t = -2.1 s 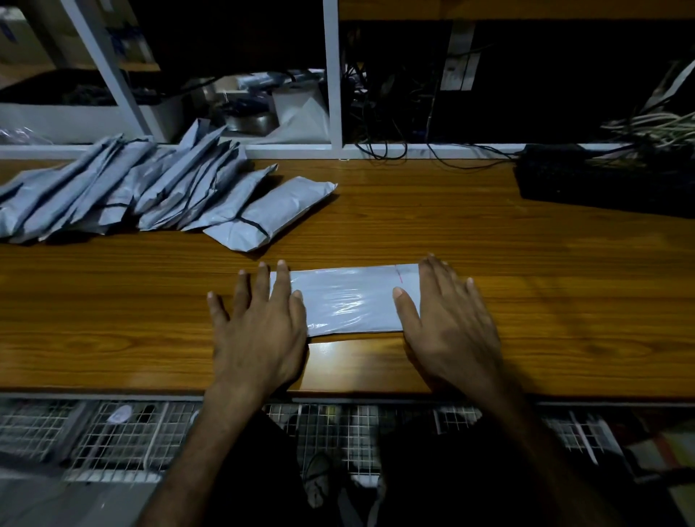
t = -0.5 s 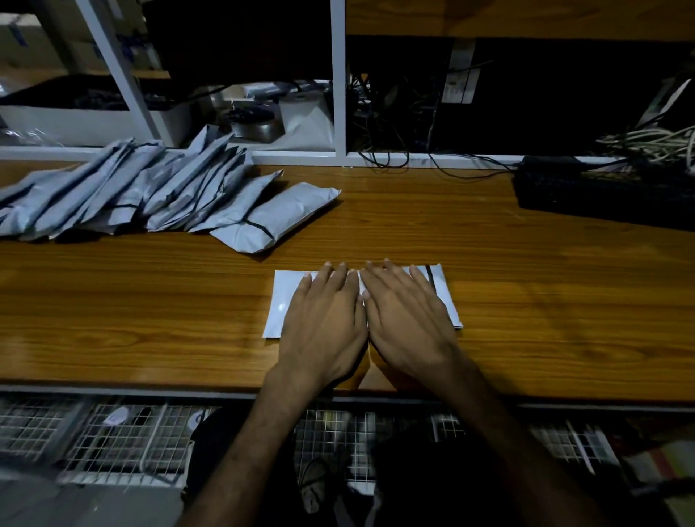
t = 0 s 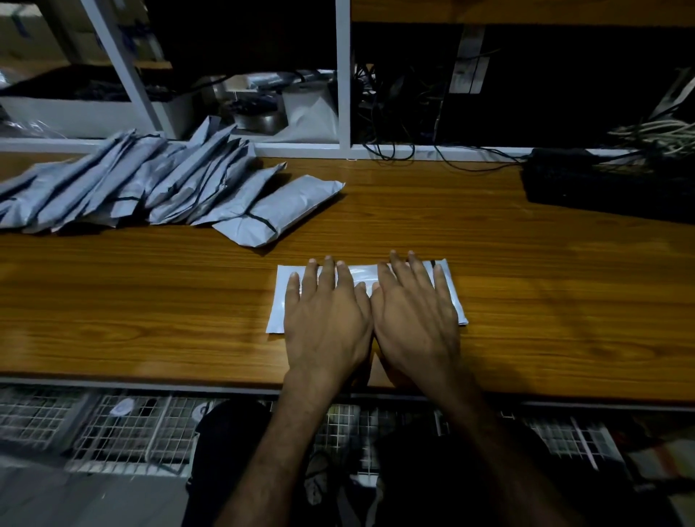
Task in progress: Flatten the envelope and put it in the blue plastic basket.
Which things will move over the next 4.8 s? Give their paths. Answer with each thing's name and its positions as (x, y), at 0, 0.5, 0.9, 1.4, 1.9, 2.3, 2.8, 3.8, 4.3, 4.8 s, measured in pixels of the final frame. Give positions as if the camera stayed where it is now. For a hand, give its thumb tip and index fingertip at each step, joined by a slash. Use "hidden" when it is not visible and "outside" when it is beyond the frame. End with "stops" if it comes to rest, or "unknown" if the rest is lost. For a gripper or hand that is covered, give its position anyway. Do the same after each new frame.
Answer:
left hand: (361, 283)/(341, 260) (336, 290)/(320, 259) (310, 292)/(300, 257) (291, 291)/(289, 256) (282, 291)/(282, 262) (273, 304)/(274, 268) (360, 273)/(367, 252) (334, 285)/(324, 254) (298, 283)/(298, 250) (285, 285)/(284, 256)
right hand: (378, 284)/(384, 267) (400, 285)/(403, 260) (417, 288)/(419, 256) (434, 288)/(434, 254) (452, 292)/(446, 255) (467, 295)/(463, 258) (378, 268)/(375, 243) (403, 278)/(403, 255) (427, 280)/(424, 251) (446, 282)/(442, 253)

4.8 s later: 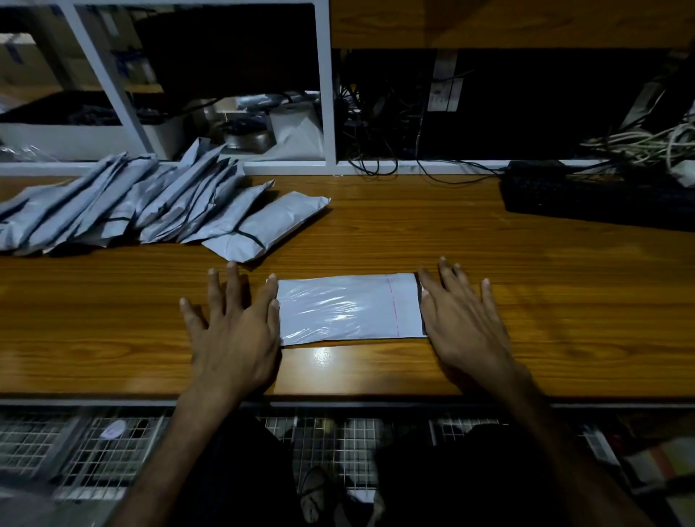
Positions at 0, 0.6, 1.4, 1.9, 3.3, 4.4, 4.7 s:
grey plastic envelope with black strip: (352, 309) (350, 309) (355, 306) (397, 330) outside outside outside
left hand: (271, 299)/(271, 270) (260, 307)/(259, 276) (319, 320)/(285, 280) (344, 340)/(332, 297) outside outside outside
right hand: (427, 291)/(423, 263) (441, 293)/(437, 265) (407, 308)/(427, 271) (462, 363)/(485, 322) outside outside outside

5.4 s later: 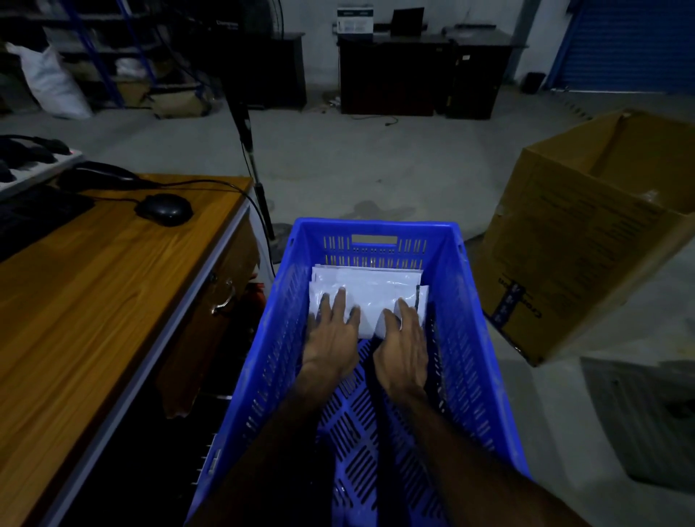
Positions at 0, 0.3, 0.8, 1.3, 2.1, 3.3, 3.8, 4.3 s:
left hand: (352, 343)/(353, 303) (345, 351)/(354, 309) (343, 360)/(342, 334) (348, 365)/(339, 324) unknown
right hand: (394, 347)/(390, 314) (386, 353)/(390, 307) (381, 362)/(383, 333) (373, 335)/(377, 314) unknown

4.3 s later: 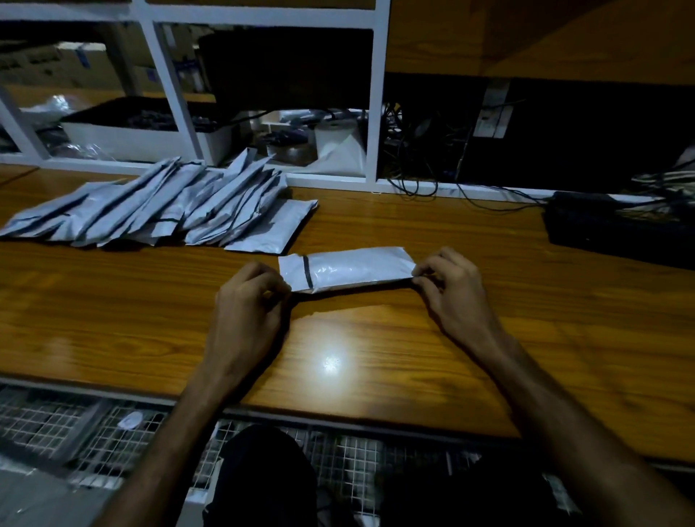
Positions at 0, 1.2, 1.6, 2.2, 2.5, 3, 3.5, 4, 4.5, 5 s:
grey plastic envelope with black strip: (347, 268) (406, 326) stops
left hand: (287, 299)/(287, 291) (383, 316)/(385, 300) (401, 312)/(404, 301) (403, 321)/(398, 295) (404, 321)/(398, 294) (404, 321)/(396, 295) (402, 318)/(389, 290) (399, 319)/(369, 286) (399, 317)/(351, 282) (355, 314)/(327, 281)
right hand: (417, 279)/(416, 276) (449, 318)/(443, 290) (412, 310)/(412, 283) (412, 322)/(410, 294) (412, 322)/(410, 291) (414, 324)/(412, 292) (417, 321)/(423, 295) (415, 321)/(444, 297) (416, 321)/(465, 297) (455, 324)/(475, 299)

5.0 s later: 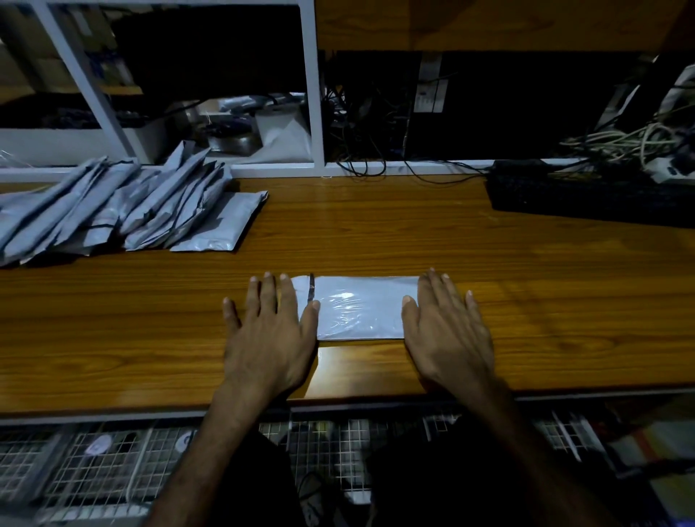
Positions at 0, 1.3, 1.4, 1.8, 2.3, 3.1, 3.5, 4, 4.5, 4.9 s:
left hand: (311, 299)/(282, 271) (354, 279)/(346, 269) (352, 283)/(341, 263) (342, 289)/(331, 260) (324, 292)/(316, 258) (277, 303)/(273, 275) (330, 267)/(319, 251) (353, 264)/(335, 256) (339, 269)/(322, 250) (326, 267)/(310, 249)
right hand: (409, 296)/(427, 270) (369, 280)/(365, 271) (369, 281)/(367, 269) (381, 287)/(382, 264) (403, 290)/(404, 265) (441, 293)/(441, 267) (391, 262)/(394, 263) (363, 265)/(368, 257) (376, 264)/(382, 255) (397, 263)/(400, 255)

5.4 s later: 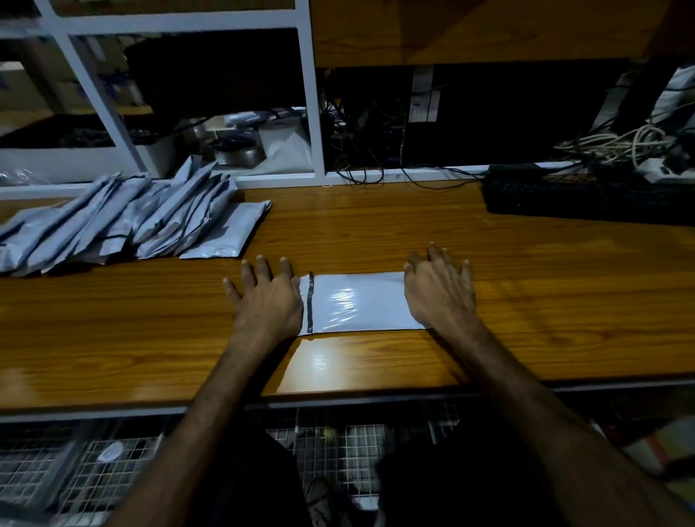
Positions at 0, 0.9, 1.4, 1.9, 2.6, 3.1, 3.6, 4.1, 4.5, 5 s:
grey plastic envelope with black strip: (354, 302) (357, 301) (360, 302) (360, 302) (362, 302) (359, 301) (359, 304) (364, 312) (435, 354) outside
left hand: (294, 277)/(282, 256) (331, 263)/(321, 254) (350, 265)/(319, 251) (337, 268)/(306, 247) (315, 272)/(286, 250) (288, 286)/(268, 257) (327, 286)/(291, 249) (327, 306)/(300, 257) (380, 340)/(366, 292) outside
right hand: (409, 266)/(415, 257) (383, 252)/(384, 272) (366, 265)/(371, 266) (386, 273)/(388, 256) (417, 271)/(417, 261) (442, 276)/(437, 271) (398, 296)/(429, 246) (399, 317)/(415, 271) (497, 364)/(506, 329) outside

